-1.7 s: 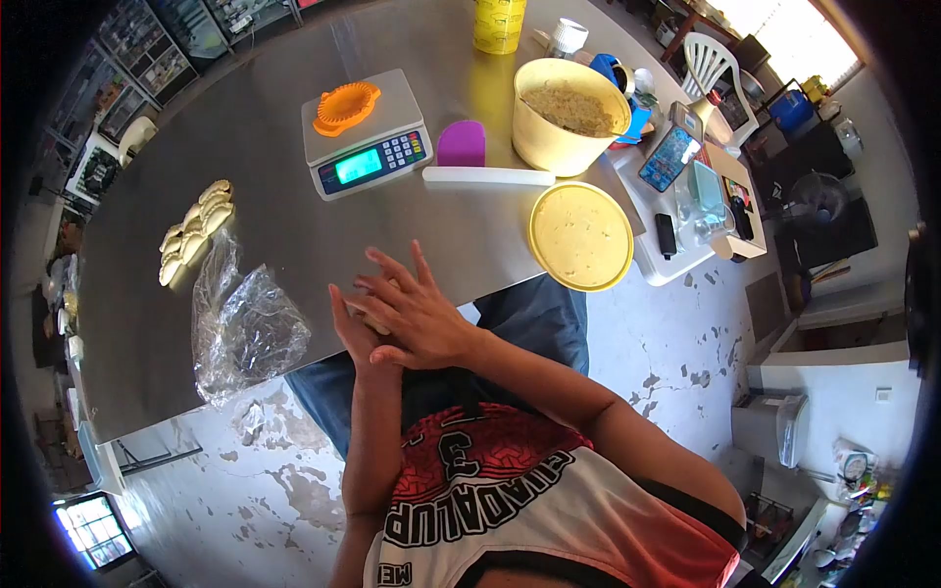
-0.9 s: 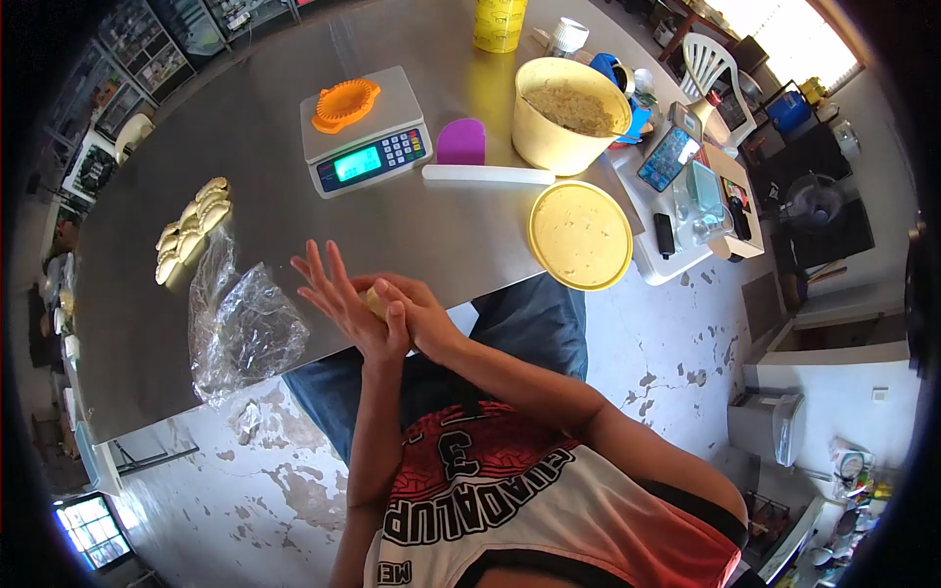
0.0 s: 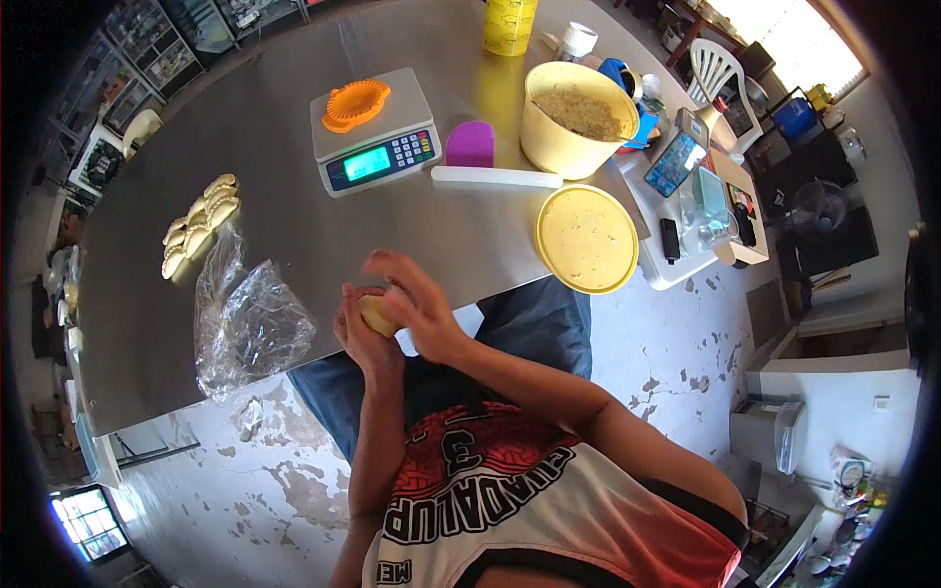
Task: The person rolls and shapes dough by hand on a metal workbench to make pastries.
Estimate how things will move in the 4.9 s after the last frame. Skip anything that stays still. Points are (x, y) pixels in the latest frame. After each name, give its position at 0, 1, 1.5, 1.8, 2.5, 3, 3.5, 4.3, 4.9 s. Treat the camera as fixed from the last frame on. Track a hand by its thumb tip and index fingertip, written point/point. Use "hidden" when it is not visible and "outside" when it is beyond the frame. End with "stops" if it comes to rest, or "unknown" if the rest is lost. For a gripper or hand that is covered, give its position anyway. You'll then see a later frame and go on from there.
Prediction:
pale yellow dough ball: (376, 313) (364, 323) (412, 287) (401, 311) (397, 312) (413, 295) (390, 317) (408, 314) hidden
left hand: (344, 304)/(368, 278) (326, 294)/(352, 290) (373, 303)/(350, 255) (353, 289)/(395, 268) (374, 282)/(374, 278) (364, 290)/(383, 256) (354, 285)/(385, 285) (378, 305)/(371, 260) (392, 288)/(380, 271)
right hand: (378, 319)/(358, 279) (398, 279)/(378, 259) (423, 246)/(401, 264) (374, 313)/(389, 295) (393, 265)/(363, 250) (387, 277)/(394, 287) (399, 320)/(374, 287) (393, 284)/(394, 303) (382, 333)/(357, 303)

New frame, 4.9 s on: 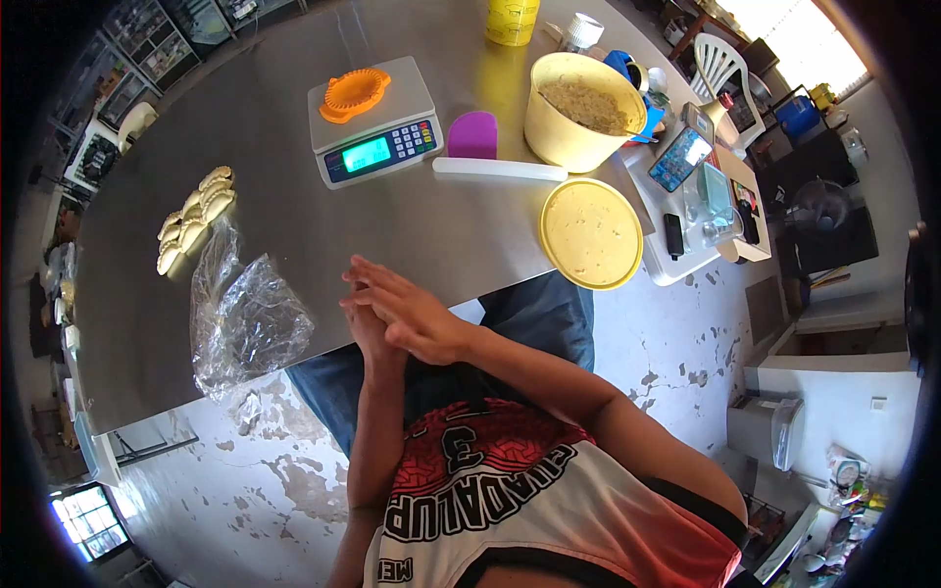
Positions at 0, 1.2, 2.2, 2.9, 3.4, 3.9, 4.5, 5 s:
pale yellow dough ball: hidden (387, 291) (402, 283) (369, 296) (394, 274) (408, 288) (413, 289) (416, 290)
left hand: (393, 284)/(380, 266) (353, 262)/(392, 249) (363, 298)/(336, 245) (337, 260)/(372, 249) (393, 266)/(358, 232) (357, 299)/(358, 251) (327, 308)/(328, 274) (325, 308)/(330, 275)
right hand: (383, 334)/(357, 300) (375, 305)/(391, 280) (376, 276)/(372, 279) (363, 349)/(359, 283) (401, 260)/(374, 263) (396, 317)/(405, 275) (350, 268)/(374, 213) (400, 357)/(406, 285)

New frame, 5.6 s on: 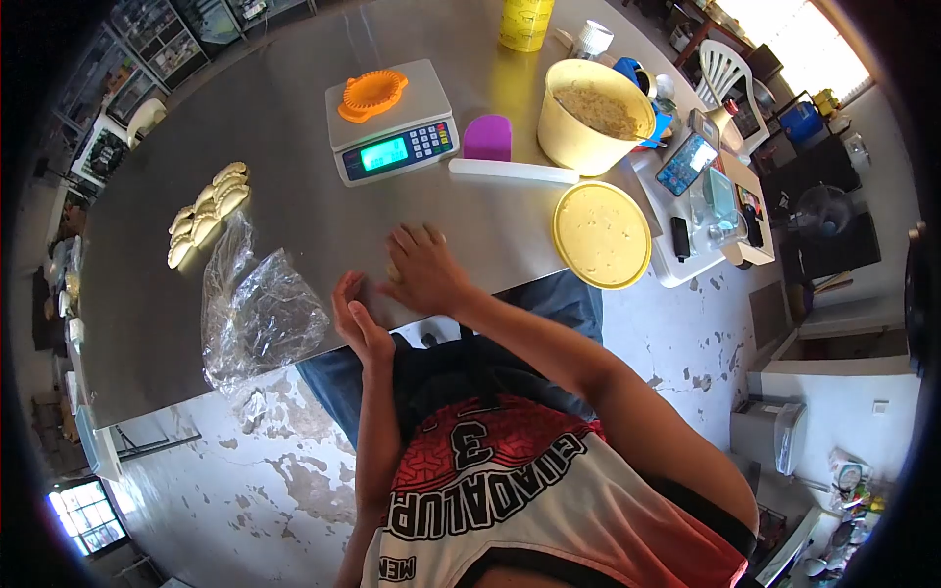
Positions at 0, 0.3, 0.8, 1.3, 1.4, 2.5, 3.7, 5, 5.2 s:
pale yellow dough ball: (396, 272) (443, 287) hidden hidden hidden (413, 213) (401, 205) (441, 271) (448, 234)
left hand: (351, 301)/(350, 271) (350, 302)/(352, 271) (349, 303)/(352, 273) (327, 310)/(333, 275) (329, 307)/(334, 275) stops
right hand: (378, 286)/(393, 244) (441, 339)/(438, 289) (400, 328)/(389, 314) (388, 314)/(395, 300) (385, 307)/(396, 295) (383, 251)/(399, 220) (369, 259)/(389, 235) (430, 326)/(431, 279) (429, 253)/(443, 216)

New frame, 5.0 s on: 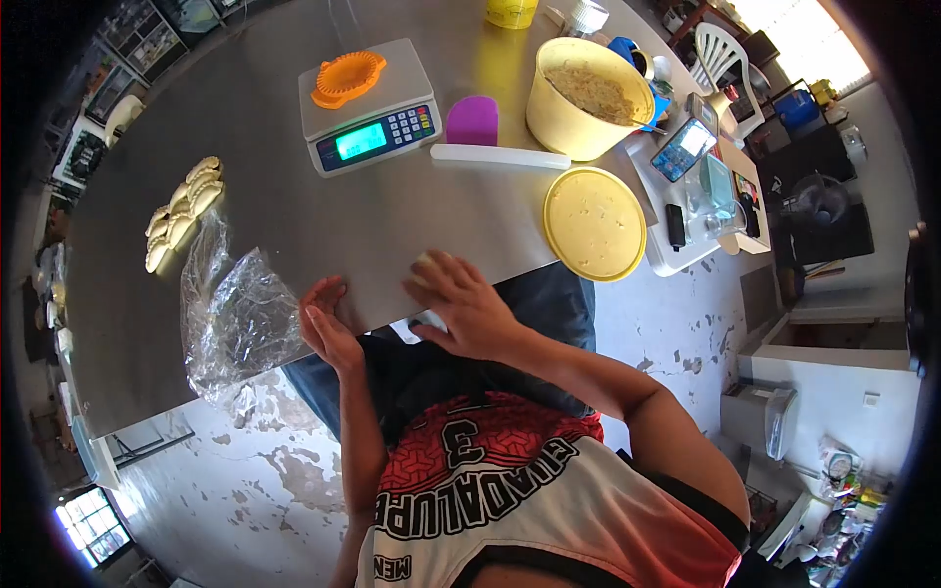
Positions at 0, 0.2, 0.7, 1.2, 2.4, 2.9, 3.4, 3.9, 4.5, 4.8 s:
pale yellow dough ball: (423, 269) (430, 228) (427, 263) (412, 217) (429, 256) (424, 245) (420, 234) (421, 251) (423, 272) hidden
right hand: (413, 328)/(412, 277) (411, 248)/(424, 208) (410, 331)/(405, 281) (395, 233)/(407, 204) (420, 311)/(421, 260) (364, 288)/(370, 246) (402, 250)/(409, 212) (422, 329)/(412, 302) (407, 292)/(408, 271) (378, 287)/(385, 241)

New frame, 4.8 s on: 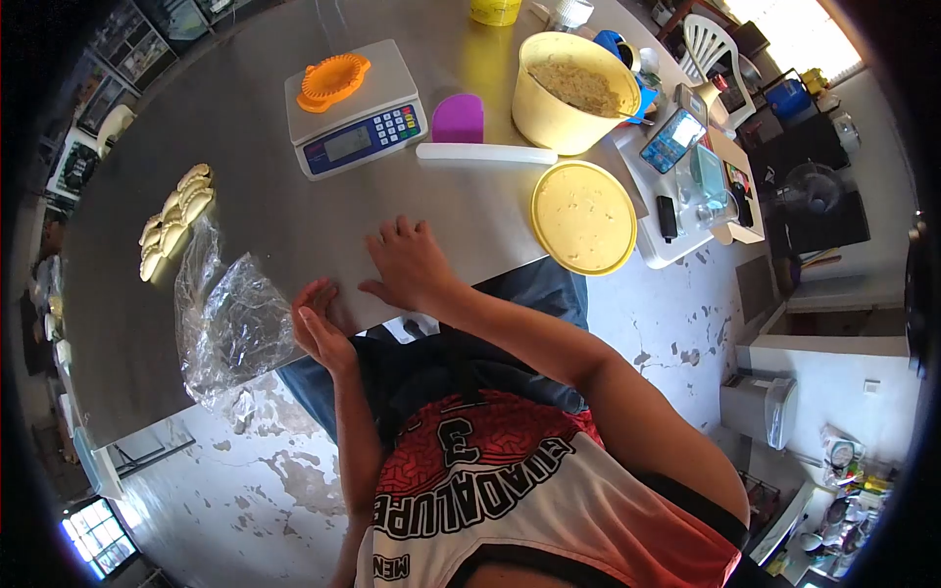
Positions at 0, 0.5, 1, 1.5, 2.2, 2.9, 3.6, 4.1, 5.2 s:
pale yellow dough ball: hidden hidden hidden (409, 267) hidden hidden (367, 264) hidden (389, 277)
left hand: (299, 308)/(312, 282) (296, 310)/(312, 282) (296, 310)/(313, 283) (296, 310)/(311, 284) (295, 311)/(311, 284) (319, 289)/(328, 263) (343, 270)/(345, 234) (336, 268)/(340, 234) (335, 258)/(347, 224)
right hand: (367, 288)/(373, 242) (385, 314)/(378, 270) (369, 253)/(375, 223) (395, 284)/(386, 264) (349, 253)/(361, 224) (389, 325)/(369, 281) (361, 287)/(360, 242) (355, 283)/(357, 250) (394, 247)/(371, 233)

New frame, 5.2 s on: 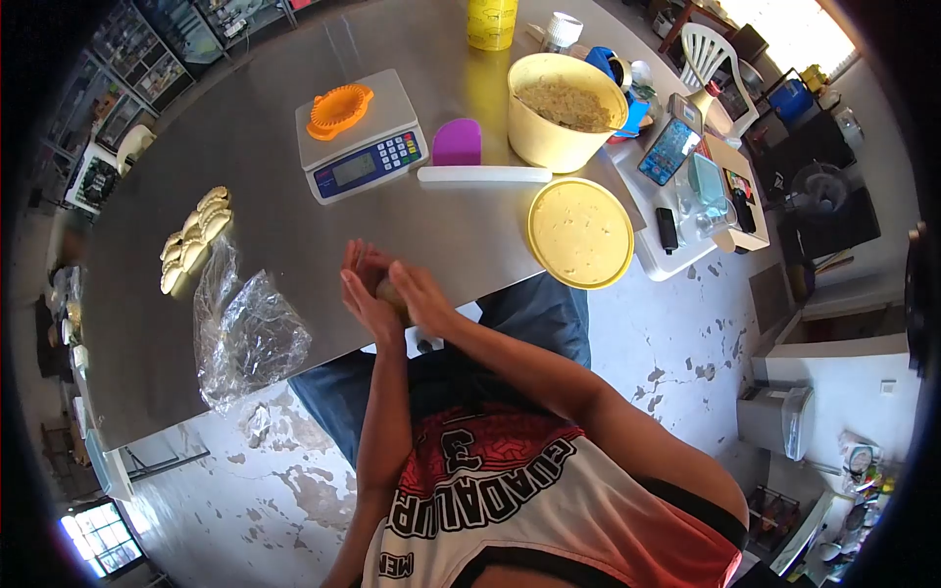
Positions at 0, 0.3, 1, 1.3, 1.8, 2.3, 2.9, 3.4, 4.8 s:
left hand: (341, 274)/(353, 243) (355, 275)/(351, 247) (373, 287)/(374, 254) (336, 251)/(339, 225) (357, 275)/(373, 246) (372, 256)/(391, 244) (367, 267)/(395, 274) (406, 273)/(408, 277) (415, 290)/(416, 289)
right hand: (394, 264)/(374, 251) (378, 259)/(356, 260) (383, 217)/(367, 211) (406, 281)/(388, 261) (383, 252)/(369, 238) (412, 220)/(379, 214) (405, 239)/(362, 256) (415, 248)/(376, 269) (408, 262)/(389, 284)

